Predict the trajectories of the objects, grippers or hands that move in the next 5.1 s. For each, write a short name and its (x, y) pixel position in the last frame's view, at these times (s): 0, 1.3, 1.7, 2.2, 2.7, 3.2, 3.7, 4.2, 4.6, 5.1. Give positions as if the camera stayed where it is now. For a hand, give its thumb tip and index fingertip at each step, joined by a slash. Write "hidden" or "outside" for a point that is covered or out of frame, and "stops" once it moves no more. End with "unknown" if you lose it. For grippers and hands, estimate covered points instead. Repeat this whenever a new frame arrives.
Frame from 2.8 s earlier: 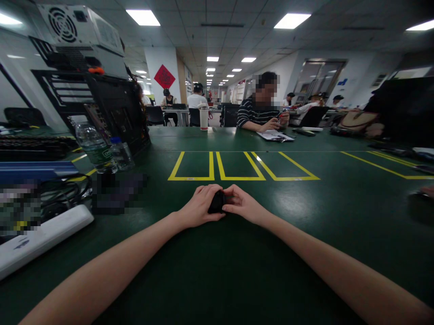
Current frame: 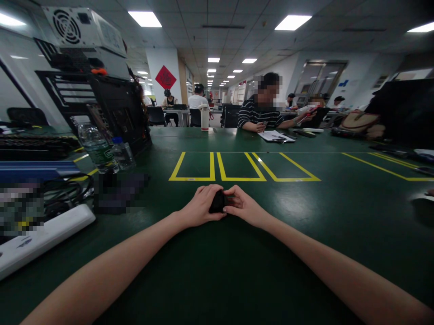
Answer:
right hand: (225, 210)/(224, 195) (225, 202)/(224, 196) (226, 208)/(224, 195) (226, 211)/(224, 196) (226, 208)/(224, 195) (225, 207)/(222, 194) (225, 204)/(223, 194) (225, 202)/(223, 194) (226, 201)/(224, 196) (226, 208)/(225, 195)

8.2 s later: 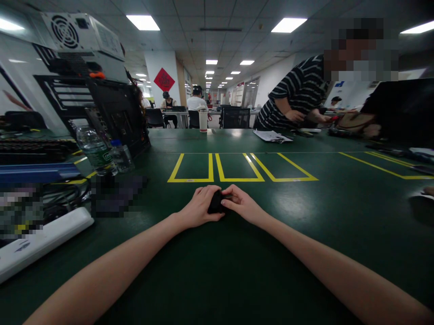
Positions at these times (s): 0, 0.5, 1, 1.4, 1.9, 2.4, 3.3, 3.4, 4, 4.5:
black computer mouse: (216, 201) (216, 202) (216, 197) (216, 195) (159, 242) (96, 273) (215, 200) stops
left hand: (222, 216)/(224, 191) (223, 215)/(224, 191) (222, 207)/(219, 187) (222, 205)/(217, 188) (163, 257)/(170, 224) (117, 275)/(117, 246) (223, 214)/(224, 186) (223, 215)/(224, 185) (222, 218)/(222, 183) (222, 217)/(221, 182)
right hand: (224, 202)/(222, 196) (226, 206)/(223, 195) (227, 205)/(230, 190) (229, 207)/(227, 193) (166, 253)/(174, 221) (94, 289)/(112, 259) (223, 204)/(220, 194) (224, 201)/(221, 195) (222, 207)/(219, 196) (222, 209)/(220, 197)

